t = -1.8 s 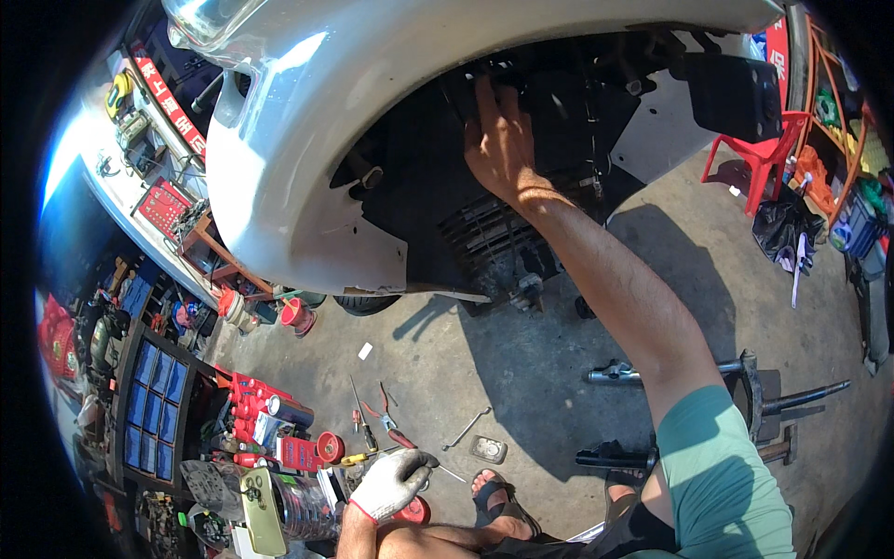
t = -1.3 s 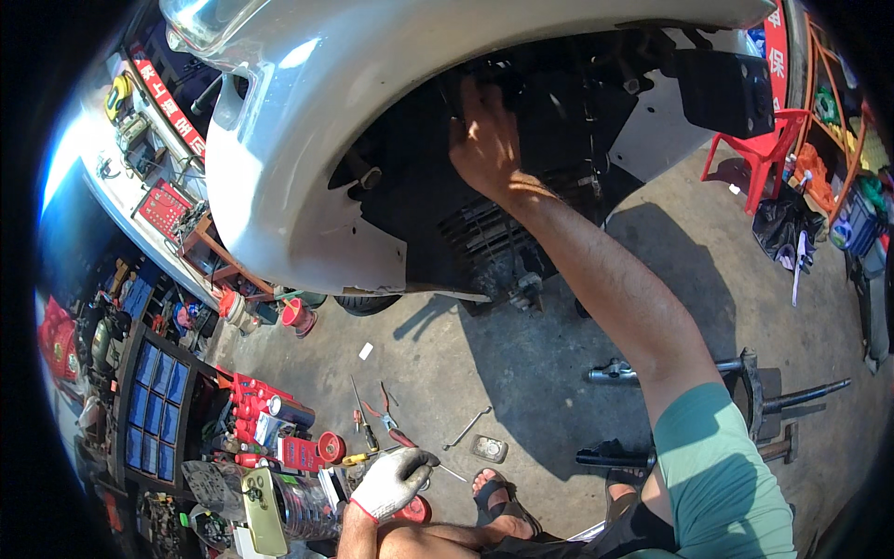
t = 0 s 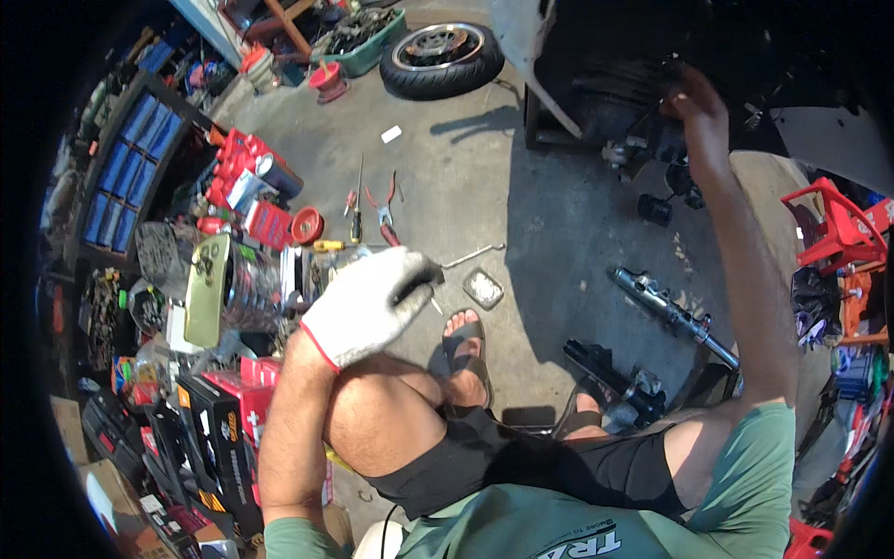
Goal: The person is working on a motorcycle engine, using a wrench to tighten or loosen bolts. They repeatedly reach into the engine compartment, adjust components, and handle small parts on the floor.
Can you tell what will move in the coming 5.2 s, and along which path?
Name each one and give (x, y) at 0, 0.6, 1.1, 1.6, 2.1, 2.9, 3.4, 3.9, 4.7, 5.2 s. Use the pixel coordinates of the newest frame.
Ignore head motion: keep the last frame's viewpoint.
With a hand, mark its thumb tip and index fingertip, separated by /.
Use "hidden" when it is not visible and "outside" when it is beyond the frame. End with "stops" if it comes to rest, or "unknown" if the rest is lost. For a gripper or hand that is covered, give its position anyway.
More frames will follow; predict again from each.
left hand: (426, 293)/(430, 279) (399, 304)/(403, 277) (429, 325)/(387, 259) (440, 328)/(422, 279) (422, 361)/(463, 322) (430, 356)/(463, 324) (430, 333)/(428, 285) (399, 300)/(405, 285) (444, 300)/(445, 289) (440, 293)/(440, 284)
right hand: (666, 91)/(670, 68) (517, 294)/(509, 280) (501, 295)/(494, 279) (490, 305)/(486, 289) (483, 307)/(480, 289) (481, 300)/(477, 286) (504, 285)/(492, 276) (503, 254)/(490, 241) (746, 62)/(747, 43) outside

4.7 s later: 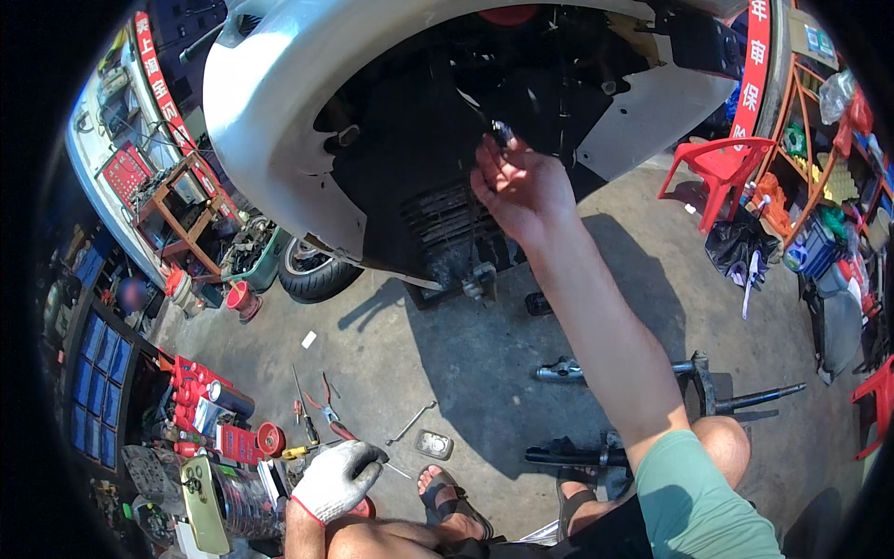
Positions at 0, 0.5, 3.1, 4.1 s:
right hand: (503, 153)/(503, 130) (489, 65)/(487, 58) (484, 53)/(489, 49) (481, 51)/(488, 49)

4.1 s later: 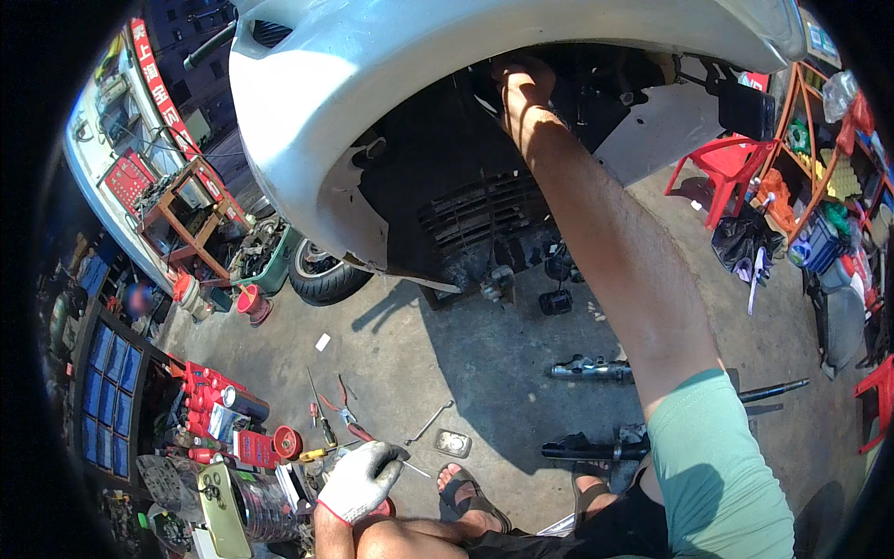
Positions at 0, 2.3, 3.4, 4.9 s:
right hand: (490, 60)/(496, 57) (487, 59)/(491, 57) (472, 98)/(498, 69) (485, 118)/(498, 64)

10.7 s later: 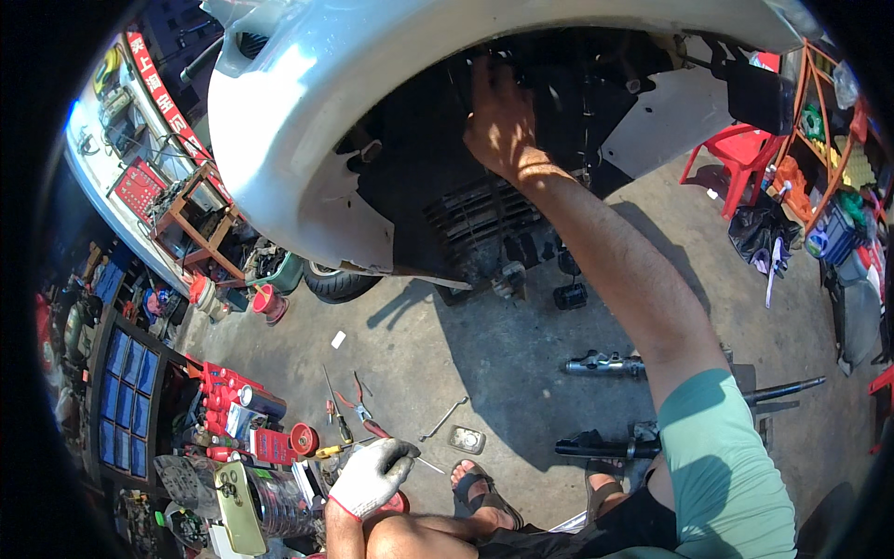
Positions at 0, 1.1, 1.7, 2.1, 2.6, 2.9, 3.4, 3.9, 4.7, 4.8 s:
left hand: (410, 462)/(412, 453) (409, 462)/(411, 453) (419, 474)/(419, 465) (422, 478)/(427, 468) (429, 492)/(426, 476) (427, 488)/(426, 474) (395, 484)/(395, 475) (402, 450)/(405, 445) (466, 438)/(463, 443) (472, 438)/(465, 443)
right hand: (478, 117)/(482, 56) (489, 109)/(492, 54) (508, 103)/(516, 89) (537, 152)/(542, 127) (545, 205)/(538, 149) (542, 205)/(537, 155) (552, 208)/(543, 178) (529, 317)/(512, 299) (538, 402)/(523, 399) (540, 405)/(526, 402)

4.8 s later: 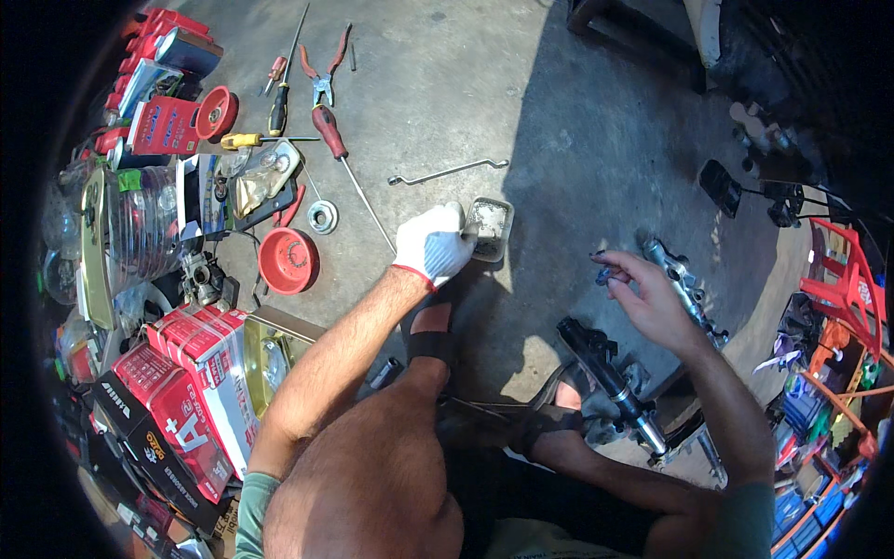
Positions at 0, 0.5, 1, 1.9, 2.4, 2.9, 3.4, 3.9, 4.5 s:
small rectangular parts tray: (487, 229) (494, 230) (485, 214) (481, 212) (478, 213) (478, 212) (485, 215) (485, 216) (485, 207)
left hand: (470, 228)/(453, 225) (475, 239)/(458, 229) (460, 221)/(454, 222) (456, 228)/(454, 219) (458, 229)/(455, 222) (458, 229)/(454, 222) (457, 229)/(457, 223) (452, 224)/(451, 214) (477, 242)/(483, 223)
right hand: (614, 284)/(598, 260) (598, 286)/(585, 261) (585, 286)/(575, 263) (491, 245)/(492, 212) (481, 247)/(481, 211) (482, 236)/(484, 210) (524, 232)/(508, 212) (520, 223)/(504, 208) (521, 223)/(501, 206)

